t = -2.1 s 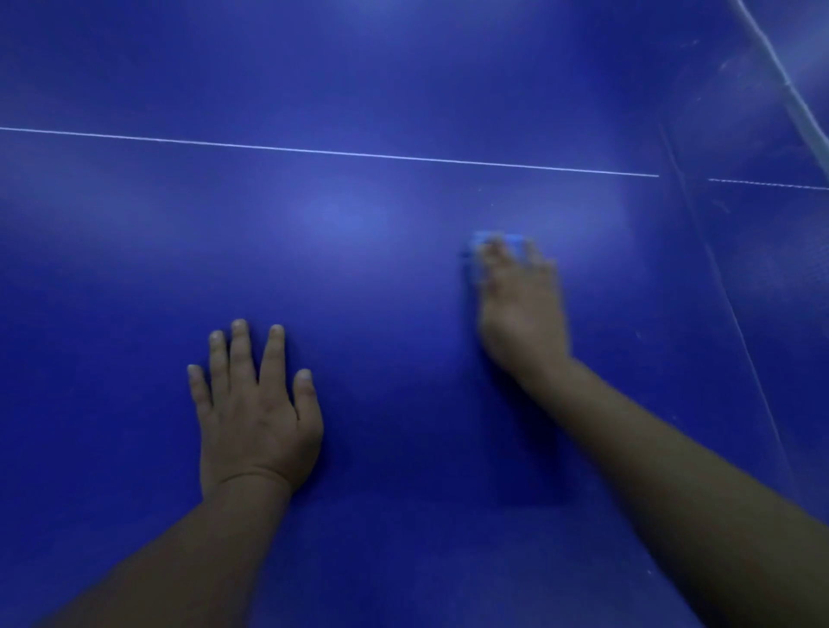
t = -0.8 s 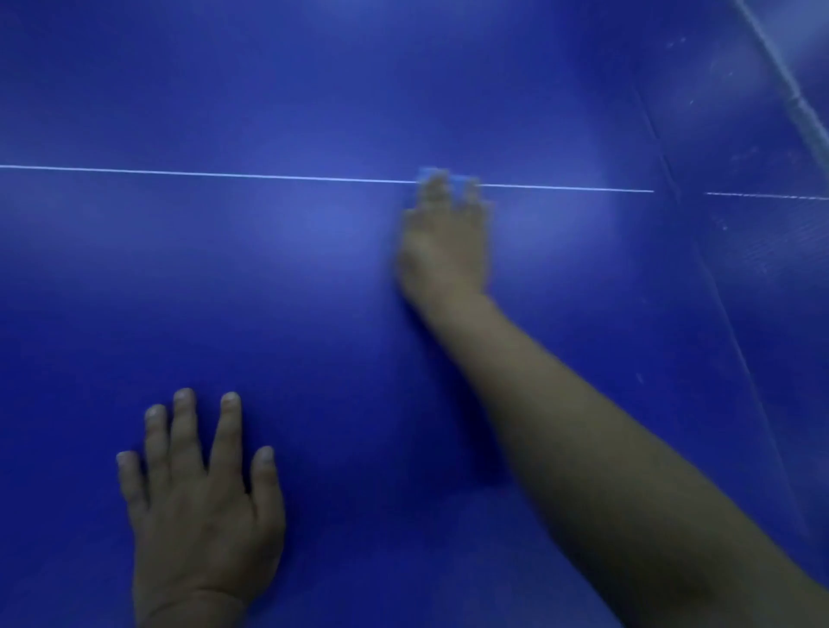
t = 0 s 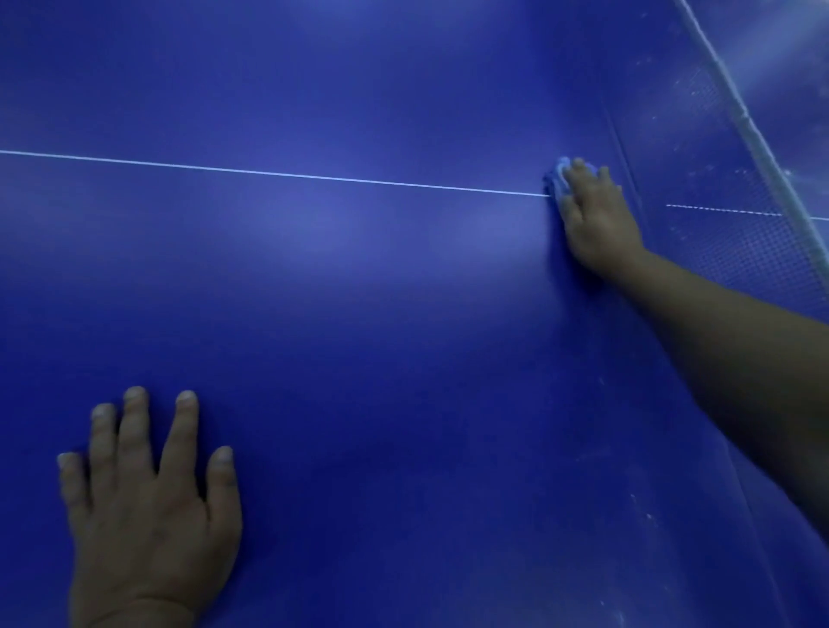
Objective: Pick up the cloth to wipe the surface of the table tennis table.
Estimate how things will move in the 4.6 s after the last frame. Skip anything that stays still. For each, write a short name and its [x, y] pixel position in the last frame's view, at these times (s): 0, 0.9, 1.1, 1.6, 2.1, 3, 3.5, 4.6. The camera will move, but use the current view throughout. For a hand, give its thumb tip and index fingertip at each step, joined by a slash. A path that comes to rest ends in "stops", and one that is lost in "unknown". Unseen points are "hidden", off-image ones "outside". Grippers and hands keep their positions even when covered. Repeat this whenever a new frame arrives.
light blue cleaning cloth: [576, 188] [557, 336] [553, 519] outside outside outside outside outside
left hand: [222, 449]/[179, 401] [215, 456]/[172, 395] [222, 452]/[173, 396] outside outside outside outside outside
right hand: [565, 202]/[568, 174] [560, 357]/[542, 320] [567, 585]/[527, 531] outside outside outside outside outside

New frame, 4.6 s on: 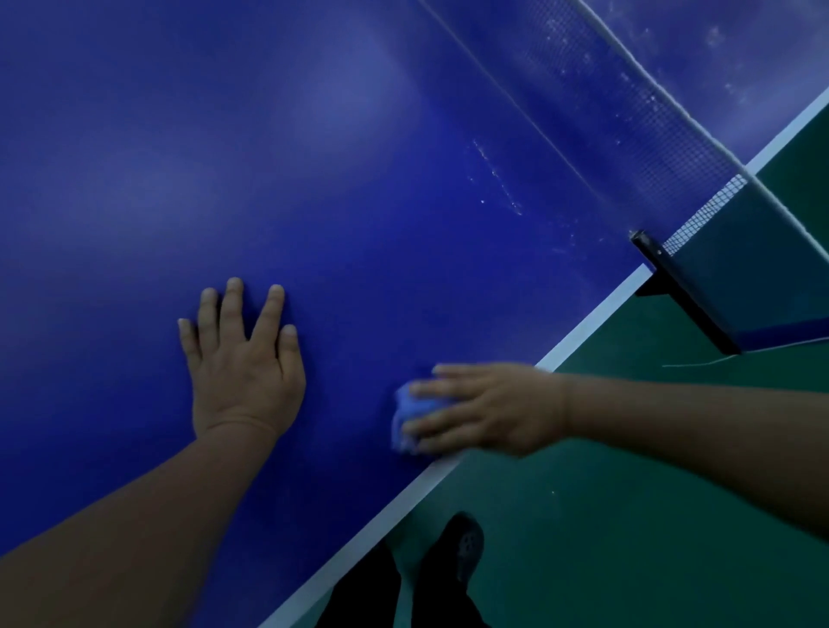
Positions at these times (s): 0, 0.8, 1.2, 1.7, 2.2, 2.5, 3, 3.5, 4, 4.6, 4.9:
light blue cleaning cloth: [427, 416] [402, 332] [442, 277] [384, 209] [364, 31] [280, 71] outside outside outside [339, 89] outside
left hand: [284, 327]/[266, 286] [289, 327]/[267, 286] [294, 329]/[267, 281] [284, 304]/[260, 294] [248, 116]/[209, 108] [242, 105]/[207, 111] [243, 115]/[205, 114] [244, 118]/[208, 118] [244, 114]/[210, 120] [237, 111]/[203, 115] [235, 104]/[196, 105]
right hand: [462, 411]/[414, 411] [401, 370]/[382, 348] [441, 298]/[420, 272] [401, 214]/[370, 189] [354, 56]/[339, 12] [250, 21]/[228, 12] outside outside outside [343, 126]/[288, 95] [223, 1]/outside

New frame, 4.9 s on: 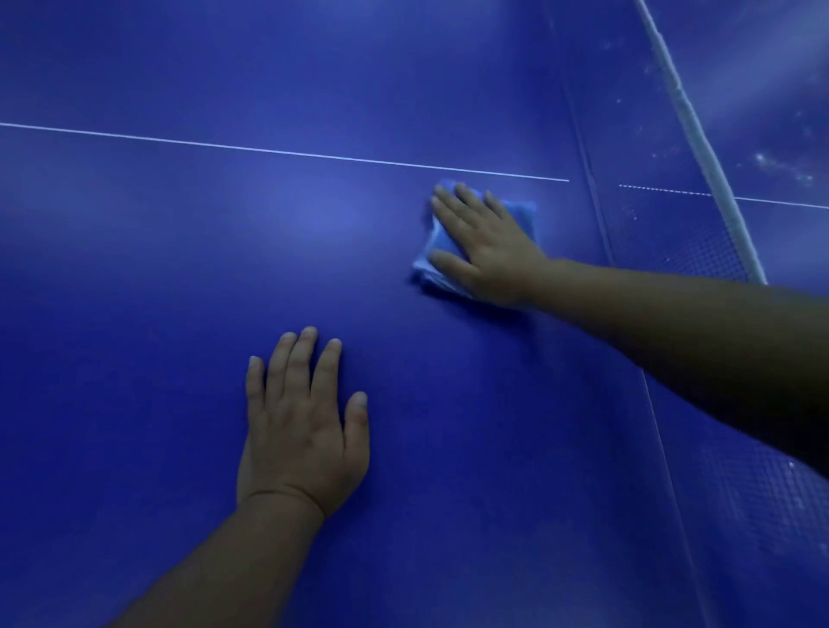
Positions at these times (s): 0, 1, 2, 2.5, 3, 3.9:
light blue cleaning cloth: [477, 245] [560, 401] [550, 237] [564, 282] [603, 396] outside
left hand: [355, 393]/[327, 346] [310, 469]/[290, 407] [318, 461]/[287, 409] [317, 467]/[288, 409] [316, 472]/[292, 406] outside
right hand: [429, 252]/[433, 197] [508, 395]/[529, 338] [522, 221]/[571, 208] [534, 260]/[584, 248] [564, 383]/[607, 349] outside/[599, 564]

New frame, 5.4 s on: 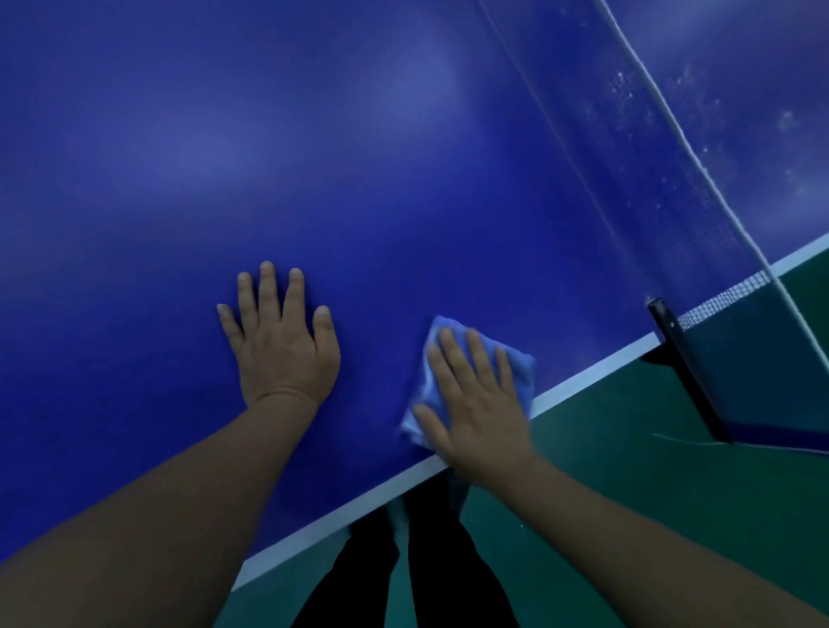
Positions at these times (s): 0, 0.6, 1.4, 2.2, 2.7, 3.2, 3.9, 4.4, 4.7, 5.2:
light blue cleaning cloth: [469, 387] [492, 393] [524, 279] [597, 304] [642, 354] [651, 373] [558, 338] [582, 303] [651, 355] [799, 471]
left hand: [318, 309]/[286, 271] [318, 313]/[294, 274] [442, 310]/[419, 277] [442, 313]/[416, 276] [441, 311]/[419, 273] [441, 310]/[419, 273] [443, 310]/[419, 272] [444, 311]/[421, 274] [448, 312]/[422, 272] [679, 433]/[639, 393]
right hand: [427, 399]/[444, 343] [457, 392]/[483, 341] [484, 252]/[518, 219] [570, 280]/[609, 267] [631, 337]/[642, 323] [639, 370]/[646, 358] [530, 333]/[537, 314] [558, 276]/[570, 268] [632, 345]/[648, 332] outside/[794, 421]

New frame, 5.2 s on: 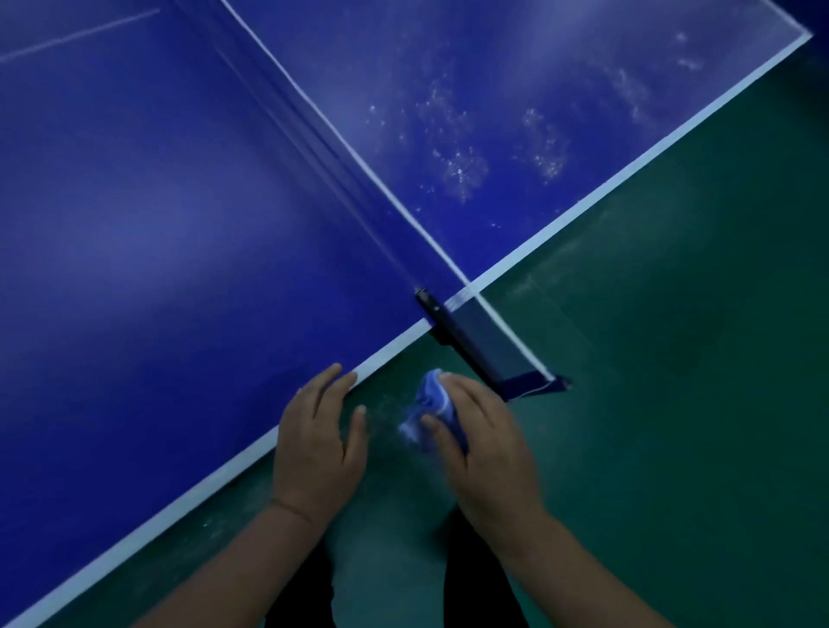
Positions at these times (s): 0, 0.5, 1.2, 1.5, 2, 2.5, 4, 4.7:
light blue cleaning cloth: [435, 414] [663, 266] [563, 134] [533, 149] [508, 149] [424, 144] [395, 206] [448, 239]
left hand: [366, 405]/[357, 378] [600, 300]/[558, 265] [524, 248]/[492, 240] [507, 277]/[469, 286] [503, 301]/[462, 314] [511, 309]/[470, 328] [516, 325]/[481, 345] [519, 319]/[481, 343]
right hand: [441, 409]/[448, 372] [671, 246]/[645, 220] [556, 117]/[554, 112] [506, 161]/[501, 137] [479, 155]/[479, 129] [408, 162]/[391, 138] [398, 226]/[368, 231] [459, 261]/[421, 268]

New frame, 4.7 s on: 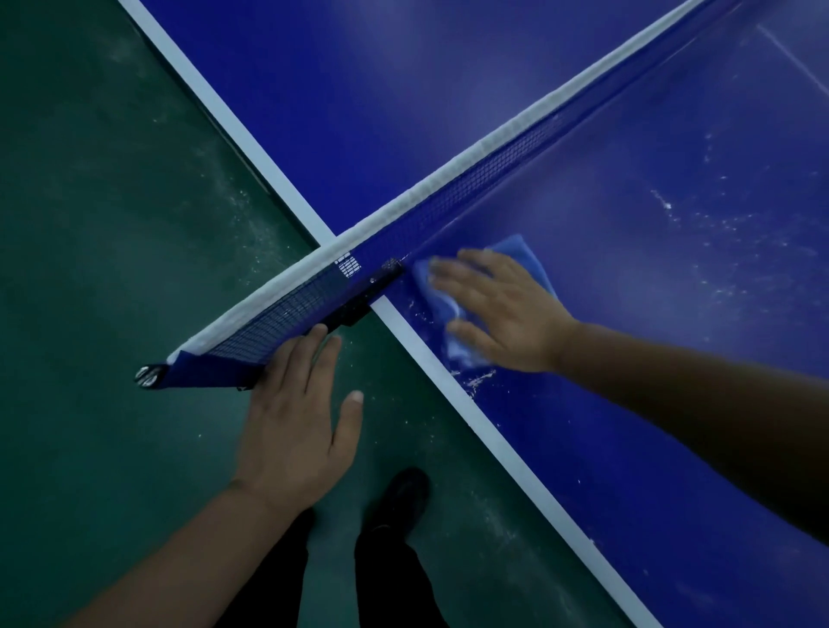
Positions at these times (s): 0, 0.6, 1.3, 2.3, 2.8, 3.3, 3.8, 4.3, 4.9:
light blue cleaning cloth: [482, 298] [460, 316] [467, 308] [498, 288] [592, 351] [609, 483] [717, 556] [721, 502] [756, 551]
left hand: [353, 390]/[328, 346] [352, 390]/[328, 344] [355, 386]/[330, 340] [353, 387]/[331, 339] [370, 382]/[374, 345] [486, 324]/[495, 280] [495, 325]/[507, 282] stops
right hand: [448, 311]/[438, 268] [417, 320]/[411, 283] [419, 317]/[413, 278] [465, 286]/[465, 249] [559, 324]/[576, 288] [597, 451]/[641, 438] [718, 513]/[771, 534] [708, 468]/[765, 478] [742, 500]/[796, 524]

